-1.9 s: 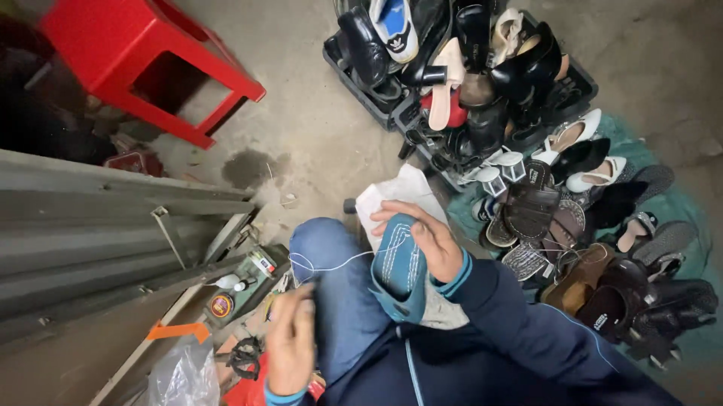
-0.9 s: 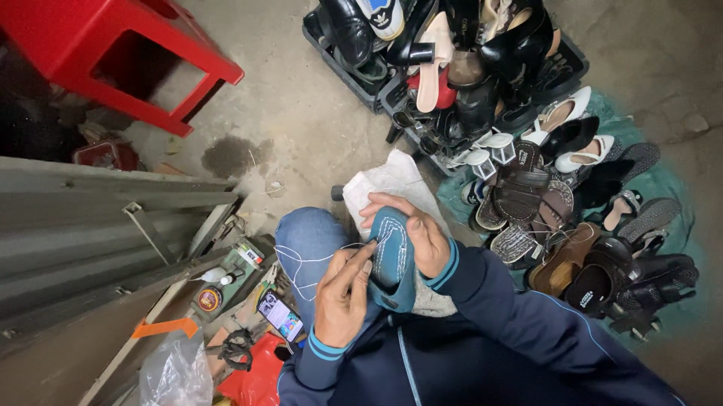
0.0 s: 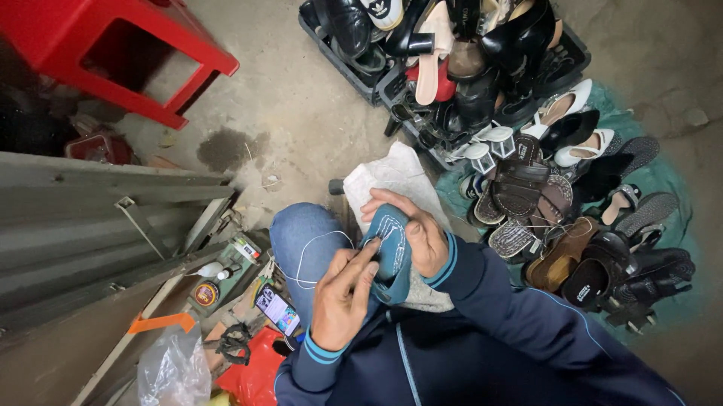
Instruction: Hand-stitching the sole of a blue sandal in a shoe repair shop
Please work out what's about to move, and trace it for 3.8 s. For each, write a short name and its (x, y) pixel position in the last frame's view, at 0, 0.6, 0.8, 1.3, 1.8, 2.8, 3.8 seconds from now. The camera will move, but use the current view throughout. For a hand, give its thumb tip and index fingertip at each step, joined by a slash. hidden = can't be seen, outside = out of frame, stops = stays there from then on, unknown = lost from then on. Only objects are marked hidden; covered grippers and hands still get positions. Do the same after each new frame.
blue sandal: (387, 254) (387, 249) (382, 246) (345, 248) (341, 287) stops
white thread: (316, 242) (356, 247) (320, 260) (295, 278) (310, 295) (324, 266) (330, 292)
stitching awl: (372, 244) (333, 258) (258, 289) (239, 306) (281, 308) (285, 296) (288, 328)
left hand: (372, 267)/(377, 241) (338, 271)/(322, 239) (252, 289)/(222, 264) (248, 312)/(232, 280) (294, 307)/(290, 289) (299, 298)/(284, 273) (290, 341)/(292, 320)
right hand: (414, 226)/(374, 194) (408, 229)/(377, 188) (394, 247)/(367, 196) (338, 259)/(336, 245) (337, 300)/(323, 294) (328, 312)/(329, 319) outside/(325, 388)

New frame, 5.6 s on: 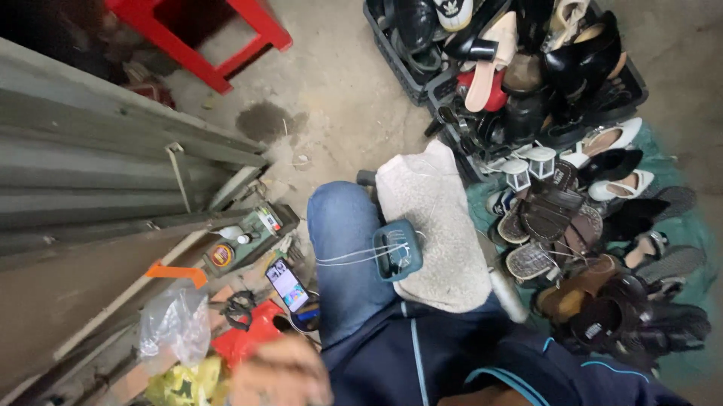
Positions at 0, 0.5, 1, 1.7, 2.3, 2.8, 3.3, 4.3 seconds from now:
blue sandal: (396, 250) (396, 250) (396, 250) (411, 250) (403, 259) (408, 260) (405, 262) (422, 234)
white thread: (350, 257) (350, 257) (350, 257) (334, 267) (345, 254) (341, 254) (386, 267) (336, 246)
stitching awl: hidden hidden hidden (389, 264) (289, 249) (367, 286) (368, 270) (426, 251)

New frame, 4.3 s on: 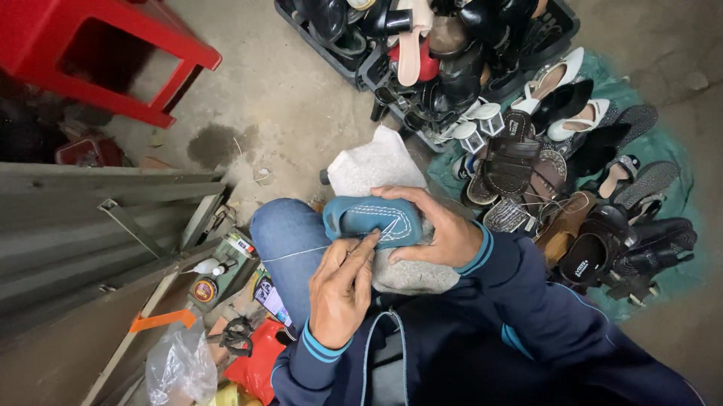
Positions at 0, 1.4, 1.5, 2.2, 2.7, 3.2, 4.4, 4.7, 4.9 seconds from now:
left hand: (366, 257)/(377, 233) (381, 256)/(385, 234) (379, 256)/(382, 233) (382, 254)/(387, 232) (380, 255)/(386, 230) (375, 260)/(390, 236) (379, 252)/(389, 229) (380, 253)/(388, 229) (371, 255)/(384, 229)

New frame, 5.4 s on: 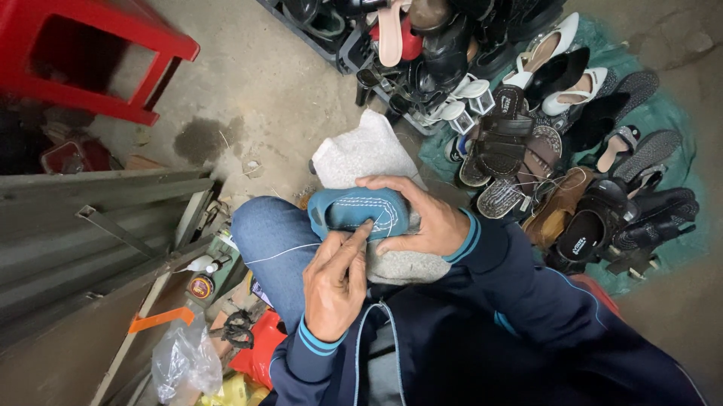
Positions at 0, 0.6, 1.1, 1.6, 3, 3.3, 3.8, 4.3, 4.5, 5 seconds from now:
blue sandal: (358, 215) (360, 214) (359, 215) (360, 214) (341, 227) (364, 216) (333, 240) (328, 243) (339, 240) (335, 240)
white thread: (287, 250) (289, 250) (287, 250) (288, 249) (348, 235) (370, 222) (372, 225) (357, 239) (357, 239) (327, 263)
stitching awl: (369, 226) (367, 226) (371, 224) (373, 224) (319, 269) (341, 260) (301, 271) (288, 267) (272, 265) (263, 277)
left hand: (358, 248)/(370, 223) (358, 247)/(365, 223) (362, 246)/(371, 222) (364, 245)/(374, 222) (335, 258)/(326, 235) (341, 253)/(351, 252) (287, 271)/(303, 283) (271, 264)/(285, 279) (283, 260)/(297, 277) (279, 270)/(290, 286)
right hand: (378, 253)/(368, 187) (378, 251)/(368, 188) (377, 251)/(367, 187) (376, 253)/(367, 189) (397, 220)/(376, 210) (411, 182)/(397, 189) (411, 210)/(399, 218) (504, 140)/(509, 156) (529, 150)/(511, 153) (470, 195)/(479, 153)

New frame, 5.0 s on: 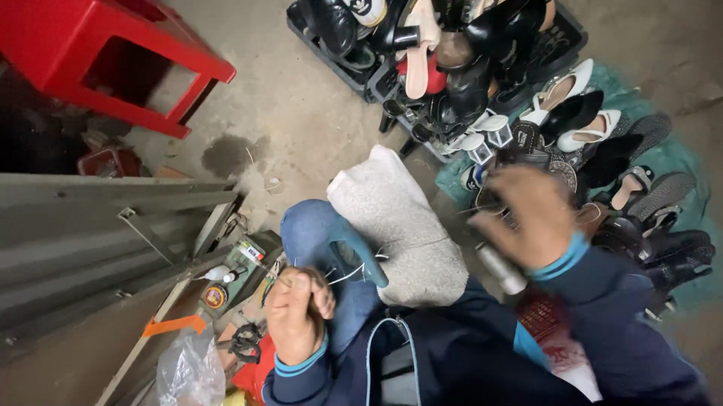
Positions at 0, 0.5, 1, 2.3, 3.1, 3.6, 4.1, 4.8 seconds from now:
blue sandal: (357, 253) (353, 255) (375, 236) (379, 234) (378, 234) (377, 234) (374, 233) (358, 246)
white thread: (348, 274) (337, 282) (293, 261) (311, 258) (323, 246) (330, 252) (277, 304) (313, 279)
stitching awl: (288, 283) (274, 312) (357, 273) (388, 257) (381, 253) (372, 258) (365, 270) (355, 285)
left hand: (304, 277)/(312, 293) (292, 301)/(304, 315) (343, 297)/(352, 273) (373, 281)/(390, 255) (373, 272)/(380, 248) (366, 272)/(370, 254) (129, 364)/(120, 353) (365, 287)/(364, 272)
right hand: (485, 219)/(494, 180) (367, 296)/(359, 251) (386, 282)/(401, 222) (387, 282)/(405, 220) (387, 282)/(404, 218) (385, 280)/(404, 220) (382, 274)/(397, 223) (448, 266)/(449, 287)

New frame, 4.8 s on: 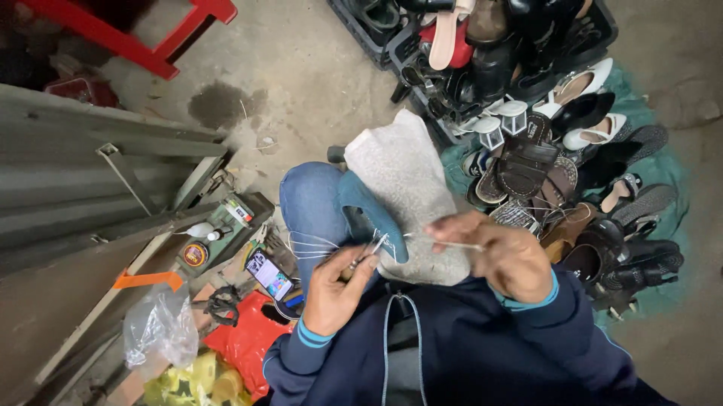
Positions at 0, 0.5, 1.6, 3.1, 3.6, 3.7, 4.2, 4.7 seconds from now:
blue sandal: (372, 217) (372, 217) (370, 226) (386, 209) (388, 209) (389, 209) (389, 209) (382, 209)
white thread: (322, 246) (327, 237) (320, 227) (320, 221) (321, 223) (322, 222) (323, 222) (342, 241)
stitching awl: (361, 257) (230, 266) (345, 261) (388, 242) (393, 238) (394, 237) (396, 233) (245, 246)
left hand: (372, 260)/(372, 245) (242, 260)/(238, 251) (339, 256)/(346, 285) (374, 264)/(389, 240) (374, 258)/(392, 236) (374, 258)/(393, 236) (382, 251)/(396, 231) (262, 265)/(240, 235)
right hand: (473, 247)/(469, 268) (461, 205)/(452, 234) (376, 265)/(378, 230) (394, 267)/(411, 198) (395, 267)/(414, 197) (395, 267)/(415, 197) (395, 267)/(413, 197) (386, 255)/(401, 203)

